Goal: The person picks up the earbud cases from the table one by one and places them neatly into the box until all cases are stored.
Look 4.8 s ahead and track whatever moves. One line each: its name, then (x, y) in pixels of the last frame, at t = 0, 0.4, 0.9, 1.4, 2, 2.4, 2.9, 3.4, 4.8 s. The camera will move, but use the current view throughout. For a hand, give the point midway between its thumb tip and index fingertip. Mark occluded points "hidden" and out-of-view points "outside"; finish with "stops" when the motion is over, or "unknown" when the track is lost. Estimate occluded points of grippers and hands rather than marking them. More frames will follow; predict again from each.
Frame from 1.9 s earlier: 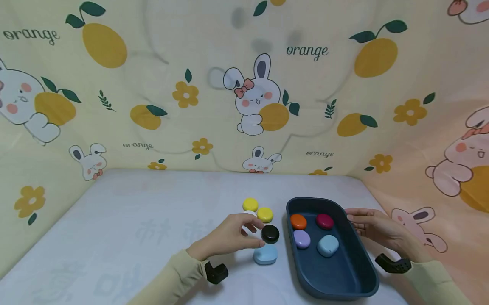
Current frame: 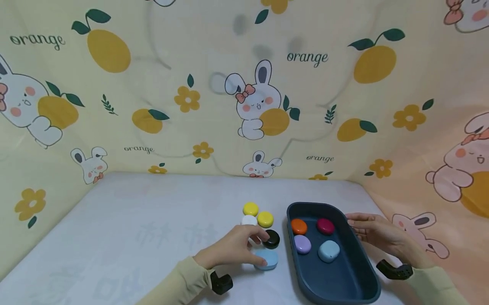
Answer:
light blue oval earbud case: (266, 259) (266, 259) (266, 259) (266, 259) (267, 258) (266, 255) (262, 240) (280, 235) (312, 266)
left hand: (272, 251) (271, 253) (271, 257) (270, 258) (270, 257) (270, 255) (267, 243) (285, 236) (316, 239)

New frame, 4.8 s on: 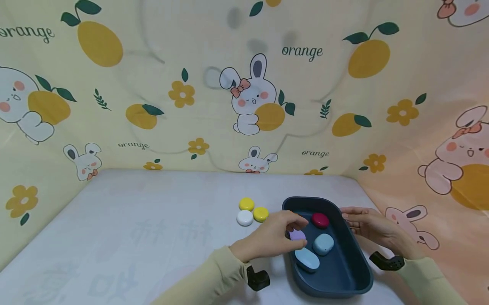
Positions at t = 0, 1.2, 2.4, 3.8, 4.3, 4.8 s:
black earbud case: (266, 233) (266, 233) (267, 234) (270, 237) (298, 230) (325, 247)
left hand: (311, 233) (270, 227) (274, 233) (277, 238) (306, 232) (333, 248)

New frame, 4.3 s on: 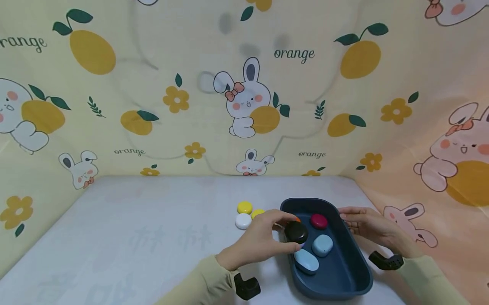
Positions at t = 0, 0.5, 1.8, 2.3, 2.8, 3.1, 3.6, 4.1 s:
black earbud case: (296, 232) (323, 248) (339, 266) stops
left hand: (303, 234) (331, 249) (252, 204) (247, 215) (248, 216) (250, 218) (251, 222) (252, 222)

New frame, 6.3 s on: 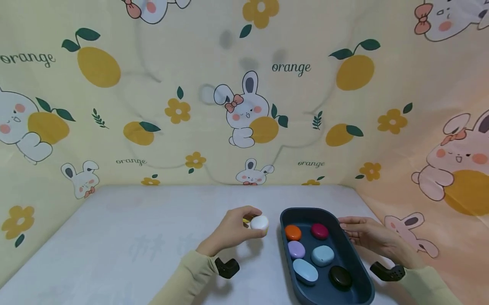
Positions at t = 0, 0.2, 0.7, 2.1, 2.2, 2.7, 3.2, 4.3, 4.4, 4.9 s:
white earbud case: (259, 223) (278, 224) (304, 226) (312, 241) stops
left hand: (269, 224) (286, 225) (313, 227) (260, 199) (255, 199) (248, 206) (249, 211) (251, 215) stops

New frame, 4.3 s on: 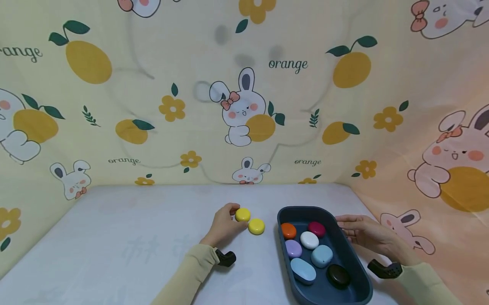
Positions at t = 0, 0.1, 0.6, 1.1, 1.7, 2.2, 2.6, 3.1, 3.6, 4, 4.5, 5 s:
yellow earbud case: (243, 215) (243, 215) (243, 217) (242, 214) (258, 207) (287, 221) (308, 238) (310, 256) stops
left hand: (248, 215) (248, 215) (249, 216) (248, 213) (263, 208) (294, 220) (314, 237) (318, 238) (283, 209) (260, 210) (261, 220) (264, 223)

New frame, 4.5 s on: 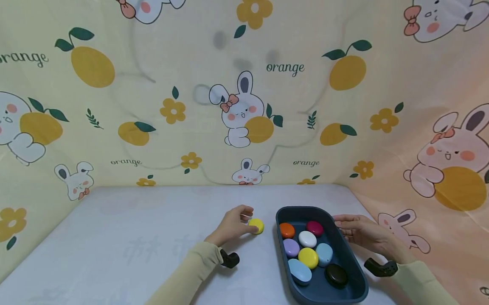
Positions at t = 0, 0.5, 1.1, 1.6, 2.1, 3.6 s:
yellow earbud case: (255, 226) (256, 225) (254, 223) (268, 210) (287, 210) (300, 226)
left hand: (260, 220) (263, 223) (263, 222) (276, 210) (295, 209) (299, 207)

